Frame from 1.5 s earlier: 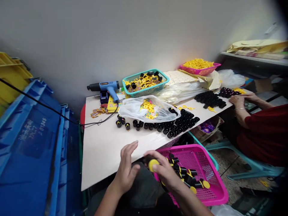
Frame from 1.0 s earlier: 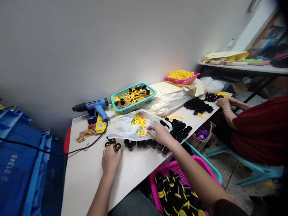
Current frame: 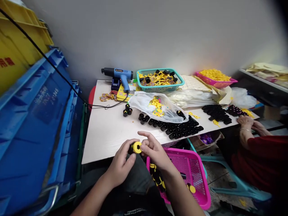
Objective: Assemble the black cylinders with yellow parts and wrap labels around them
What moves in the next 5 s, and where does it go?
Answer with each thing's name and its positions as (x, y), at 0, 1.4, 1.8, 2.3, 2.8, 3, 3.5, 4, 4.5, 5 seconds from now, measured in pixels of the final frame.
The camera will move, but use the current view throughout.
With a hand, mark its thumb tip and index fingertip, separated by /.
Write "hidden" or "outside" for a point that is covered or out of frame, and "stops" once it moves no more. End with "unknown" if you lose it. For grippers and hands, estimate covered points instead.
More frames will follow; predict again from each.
black cylinder: (134, 147) (140, 150) (172, 155) hidden hidden hidden hidden hidden hidden hidden
yellow flip lid: (137, 147) (140, 151) (170, 154) hidden hidden hidden hidden hidden hidden hidden
black cylinder: (125, 113) (125, 113) (125, 113) (122, 113) (135, 142) (133, 146) (132, 150) (133, 152) (137, 157) (136, 152)
yellow flip lid: hidden hidden hidden hidden (151, 135) (145, 143) (135, 151) (136, 154) (140, 159) (141, 155)
left hand: (135, 152)/(139, 142) (138, 156)/(136, 140) (130, 124)/(130, 118) (125, 115)/(122, 111) (137, 145)/(139, 137) (134, 151)/(138, 141) (132, 156)/(138, 144) (134, 159)/(136, 141) (138, 161)/(142, 146) (138, 162)/(135, 140)
right hand: (140, 146)/(137, 134) (140, 152)/(133, 146) (168, 154)/(164, 151) (160, 112)/(159, 112) (150, 134)/(150, 132) (155, 140)/(148, 139) (136, 150)/(134, 143) (138, 154)/(137, 145) (142, 155)/(132, 153) (149, 155)/(134, 152)

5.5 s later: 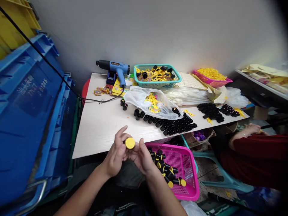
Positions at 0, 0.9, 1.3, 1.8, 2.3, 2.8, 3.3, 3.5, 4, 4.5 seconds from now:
black cylinder: (125, 107) (125, 107) (122, 107) (128, 141) (127, 149) (126, 151) (130, 152) (128, 149) (133, 150) hidden
yellow flip lid: hidden hidden hidden (159, 126) (130, 150) (128, 154) (132, 155) (132, 151) (137, 152) hidden
right hand: (139, 141)/(126, 148) (171, 140)/(168, 135) (156, 103)/(157, 102) (159, 128)/(161, 130) (133, 151)/(132, 135) (129, 156)/(131, 139) (137, 150)/(128, 150) (142, 150)/(130, 148) (136, 153)/(130, 145) (171, 121)/(167, 119)

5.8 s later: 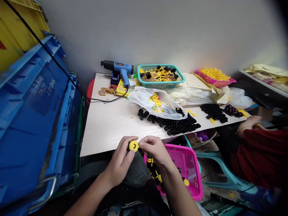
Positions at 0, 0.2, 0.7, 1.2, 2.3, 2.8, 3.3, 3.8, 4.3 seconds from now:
black cylinder: (131, 146) (132, 147) (132, 150) (137, 151) hidden hidden hidden hidden hidden
yellow flip lid: (134, 146) (135, 148) (136, 151) (140, 153) hidden hidden hidden hidden hidden
white plastic bag of yellow lids and beads: (157, 103) (157, 103) (157, 103) (157, 103) (157, 103) (157, 103) (157, 103) (156, 98) (155, 96)
left hand: (132, 150)/(138, 140) (133, 152)/(139, 141) (132, 157)/(132, 138) (137, 158)/(140, 142) (158, 102)/(159, 100) (148, 123)/(149, 122) (127, 121)/(126, 123) (143, 85)/(137, 79) (140, 88)/(131, 73)
right hand: (138, 144)/(140, 146) (140, 144)/(138, 145) (146, 146)/(131, 145) (140, 155)/(134, 149) (176, 156)/(173, 153) (182, 146)/(176, 144) (167, 105)/(162, 105) (178, 96)/(177, 93) (187, 100)/(183, 97)

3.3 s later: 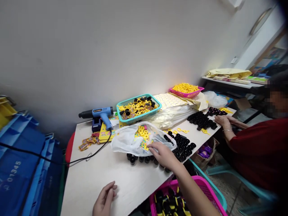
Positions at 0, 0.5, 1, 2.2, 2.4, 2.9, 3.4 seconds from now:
white plastic bag of yellow lids and beads: (142, 139) (141, 136) (137, 136) stops
left hand: (111, 189)/(113, 186) (122, 130)/(115, 125) (117, 140)/(104, 131) (138, 165)/(134, 154) (139, 167)/(131, 154) (130, 182)/(125, 169) (130, 182)/(127, 172)
right hand: (150, 149)/(146, 148) (160, 126)/(159, 122) (165, 139)/(161, 137) (160, 203)/(155, 202) (158, 206)/(154, 205) outside/(198, 208) outside/(192, 206)

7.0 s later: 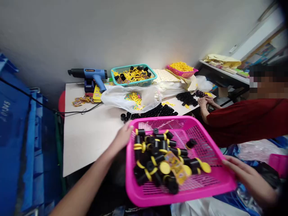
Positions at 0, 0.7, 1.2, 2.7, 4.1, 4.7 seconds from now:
pink basket of assembled cylinders: (176, 159) (115, 167) (118, 168) stops
yellow printed label sleeve: hidden hidden hidden (100, 152) (118, 151) (113, 153)
black cylinder with yellow lid: hidden hidden hidden hidden (138, 146) (128, 147)
left hand: (132, 126)/(135, 122) (72, 142)/(74, 136) (90, 148)/(96, 141) (102, 150)/(96, 139) (116, 146)/(113, 136) (111, 153)/(111, 150)

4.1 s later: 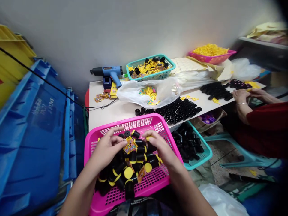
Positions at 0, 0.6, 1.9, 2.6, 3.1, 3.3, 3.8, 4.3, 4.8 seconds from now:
yellow printed label sleeve: (130, 145) (124, 147) (127, 158) (140, 135) (140, 135) (140, 135) hidden hidden hidden
black cylinder with yellow lid: (151, 143) (140, 142) (125, 158) (143, 134) (143, 134) (143, 134) (143, 134) hidden hidden
yellow printed label sleeve: hidden hidden hidden hidden (129, 160) (126, 157) (125, 143) (114, 144) (115, 146)
left hand: (128, 140)/(126, 130) (124, 146)/(124, 144) (132, 159)/(132, 151) (114, 143)/(117, 135) (123, 151)/(125, 152) (121, 154)/(120, 147) (120, 151)/(114, 140) (113, 143)/(111, 140) (110, 145)/(114, 142)
right hand: (147, 140)/(142, 138) (142, 140)/(137, 135) (133, 155)/(128, 148) (146, 145)/(144, 135) (136, 157)/(131, 161) (135, 160)/(127, 163) (125, 144)/(129, 142) (132, 132)/(133, 130) (131, 139)/(135, 128)

